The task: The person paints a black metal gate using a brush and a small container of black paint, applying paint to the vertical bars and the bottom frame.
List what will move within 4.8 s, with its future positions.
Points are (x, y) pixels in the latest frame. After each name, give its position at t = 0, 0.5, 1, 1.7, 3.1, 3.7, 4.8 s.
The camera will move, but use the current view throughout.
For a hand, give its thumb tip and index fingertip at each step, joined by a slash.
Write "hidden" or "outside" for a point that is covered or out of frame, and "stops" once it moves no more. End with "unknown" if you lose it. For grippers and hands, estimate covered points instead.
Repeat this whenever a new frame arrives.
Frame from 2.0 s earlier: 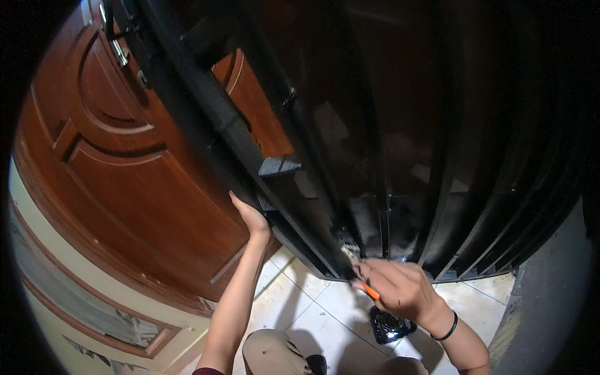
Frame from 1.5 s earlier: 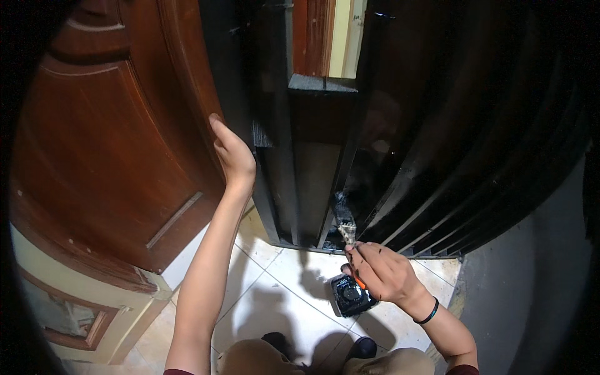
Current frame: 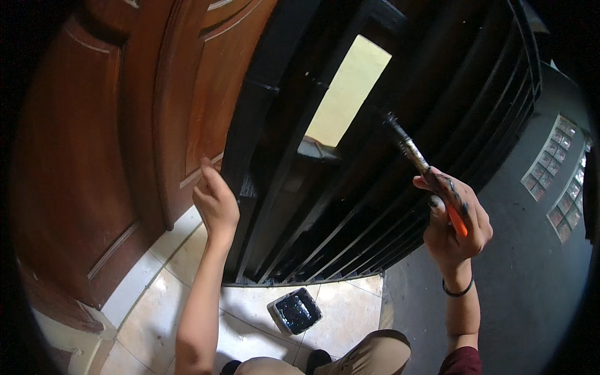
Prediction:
paintbrush with orange handle: (425, 171) (465, 78) (437, 140) hidden (441, 333) (385, 330) (324, 331)
left hand: (204, 164)/(213, 165) (197, 170)/(212, 186) (209, 170)/(221, 180) (233, 187)/(231, 181) (195, 134)/(187, 141) (187, 175)/(200, 201) (255, 307)/(255, 308)
right hand: (419, 194)/(427, 175) (479, 86)/(472, 80) (433, 174)/(448, 150) unknown

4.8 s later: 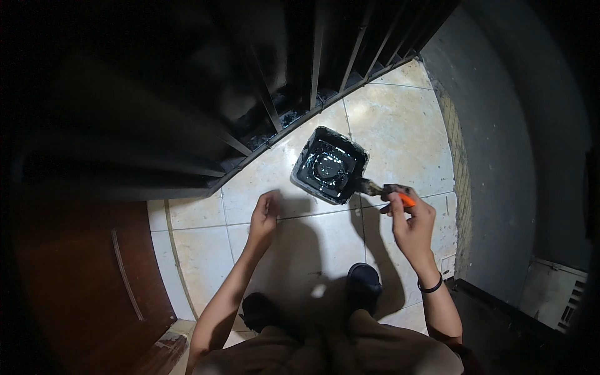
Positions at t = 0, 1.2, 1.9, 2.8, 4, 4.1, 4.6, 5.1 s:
paintbrush with orange handle: (379, 190) (335, 221) (326, 236) (320, 229) (328, 218) (331, 213) (342, 210) (336, 210)
square container of black paint: (329, 166) (235, 226) (200, 302) (203, 283) (230, 260) (231, 247) (276, 224) (261, 236)
left hand: (273, 197)/(279, 193) (239, 239)/(199, 231) (238, 265)/(184, 259) (243, 247)/(205, 240) (263, 234)/(238, 223) (263, 231)/(239, 219) (265, 220)/(260, 215) (83, 236)/(83, 196)
right hand: (393, 196)/(393, 192) (353, 221)/(352, 219) (345, 243)/(346, 233) (331, 241)/(336, 234) (341, 223)/(342, 217) (342, 218)/(342, 213) (373, 202)/(362, 209) (371, 206)/(360, 212)

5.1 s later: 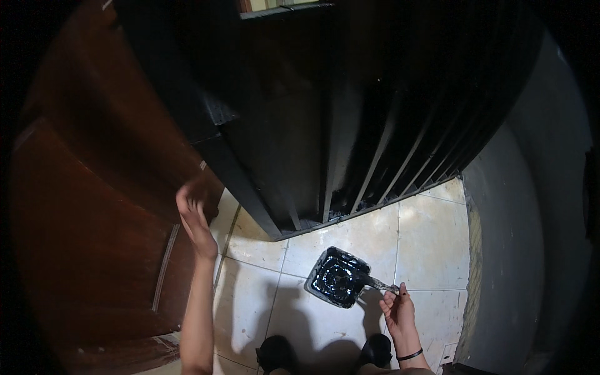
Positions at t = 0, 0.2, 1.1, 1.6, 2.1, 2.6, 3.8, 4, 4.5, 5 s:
paintbrush with orange handle: (377, 283) (376, 289) (355, 197) (330, 214) (326, 224) (323, 218) (333, 183) (326, 180) (331, 195) (327, 173)
black metal gate: (337, 89) (337, 89) (362, 65) (370, 79) (355, 102) (344, 97) (340, 93) stops
left hand: (182, 209)/(192, 180) (175, 160)/(209, 126) (232, 151)/(248, 144) (232, 162)/(248, 149) (202, 158)/(218, 152) (188, 162)/(212, 167) (197, 165)/(211, 179) (198, 166)/(213, 180) (205, 166)/(216, 173) (209, 163)/(216, 178)
right hand: (404, 284)/(394, 288) (391, 290)/(385, 289) (374, 223)/(375, 205) (337, 246)/(336, 228) (326, 243)/(332, 227) (322, 239)/(330, 224) (323, 227)/(341, 200) (320, 218)/(329, 195) (335, 212)/(332, 210) (332, 188)/(325, 185)

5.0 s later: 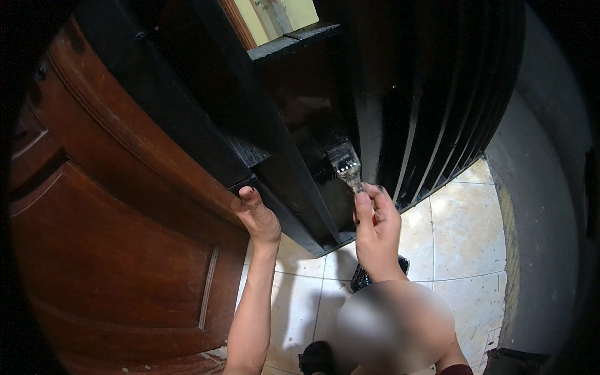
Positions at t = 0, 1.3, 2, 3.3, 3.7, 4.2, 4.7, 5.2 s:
paintbrush with orange handle: (353, 182) (355, 211) (352, 216) (335, 190) (340, 196) (333, 186) (334, 181) (351, 188)
left hand: (243, 190)/(251, 202) (238, 193)/(251, 199) (240, 194)/(252, 205) (232, 197)/(248, 207) (236, 195)/(250, 203) (224, 198)/(246, 197) stops
right hand: (360, 195)/(353, 193) (361, 228)/(348, 229) (356, 227)/(345, 232) (338, 205)/(340, 200) (341, 212)/(344, 207) (337, 205)/(347, 194) (341, 205)/(350, 190) (352, 207)/(363, 195)

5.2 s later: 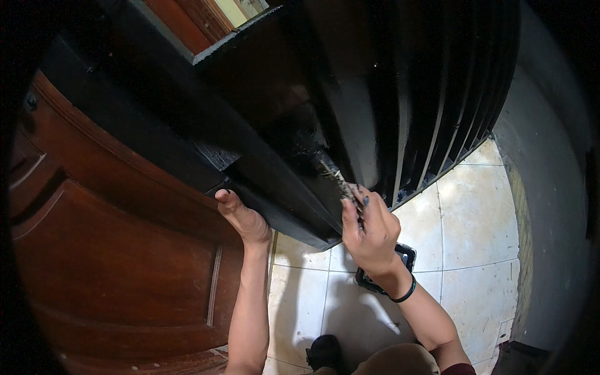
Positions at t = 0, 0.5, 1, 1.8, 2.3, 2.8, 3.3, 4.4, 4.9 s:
paintbrush with orange handle: (337, 179) (339, 173) (340, 171) (344, 203) (336, 198) (339, 205) (349, 219) (345, 193) (356, 178)
black metal gate: (333, 89) (329, 90) (330, 91) (333, 100) (335, 109) (333, 105) (333, 107) (332, 107) (331, 101)
left hand: (212, 197)/(241, 193) (215, 195)/(236, 204) (217, 195)/(240, 203) (218, 194)/(237, 204) (208, 197)/(226, 176) (201, 200)/(227, 166) (203, 197)/(217, 166) (216, 196)/(238, 205) (220, 195)/(238, 206)
right hand: (340, 199)/(351, 186) (342, 188)/(343, 184) (348, 184)/(334, 188) (349, 218)/(349, 215) (341, 218)/(344, 219) (352, 219)/(358, 211) (358, 230)/(364, 223) (356, 209)/(349, 216) (363, 199)/(352, 215)

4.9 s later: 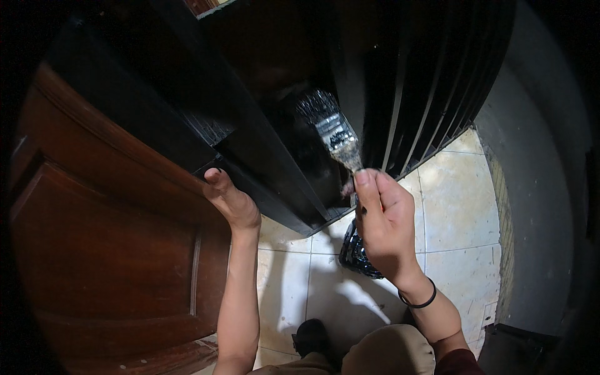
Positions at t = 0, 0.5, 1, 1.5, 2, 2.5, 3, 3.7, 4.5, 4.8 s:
paintbrush with orange handle: (349, 157) (346, 210) (346, 208) (332, 201) (332, 193) (343, 206) (346, 207) (346, 201) (465, 260) (465, 279)
black metal gate: (323, 80) (332, 90) (335, 98) (333, 105) (337, 95) (337, 78) (332, 73) (331, 75) (361, 62) (361, 62)
left hand: (205, 176)/(222, 188) (200, 175)/(224, 186) (196, 169)/(225, 166) (181, 186)/(208, 149) (183, 184)/(206, 151) (192, 180)/(216, 159) (208, 179)/(225, 174) (214, 181)/(233, 176) (275, 234)/(284, 227) (320, 249)/(330, 248)
right hand: (356, 178)/(343, 195) (352, 214)/(344, 227) (350, 213)/(346, 224) (338, 212)/(344, 214) (340, 207)/(350, 204) (350, 212)/(356, 216) (349, 212)/(348, 218) (351, 209)/(350, 214) (487, 256)/(478, 257) (492, 277)/(478, 277)

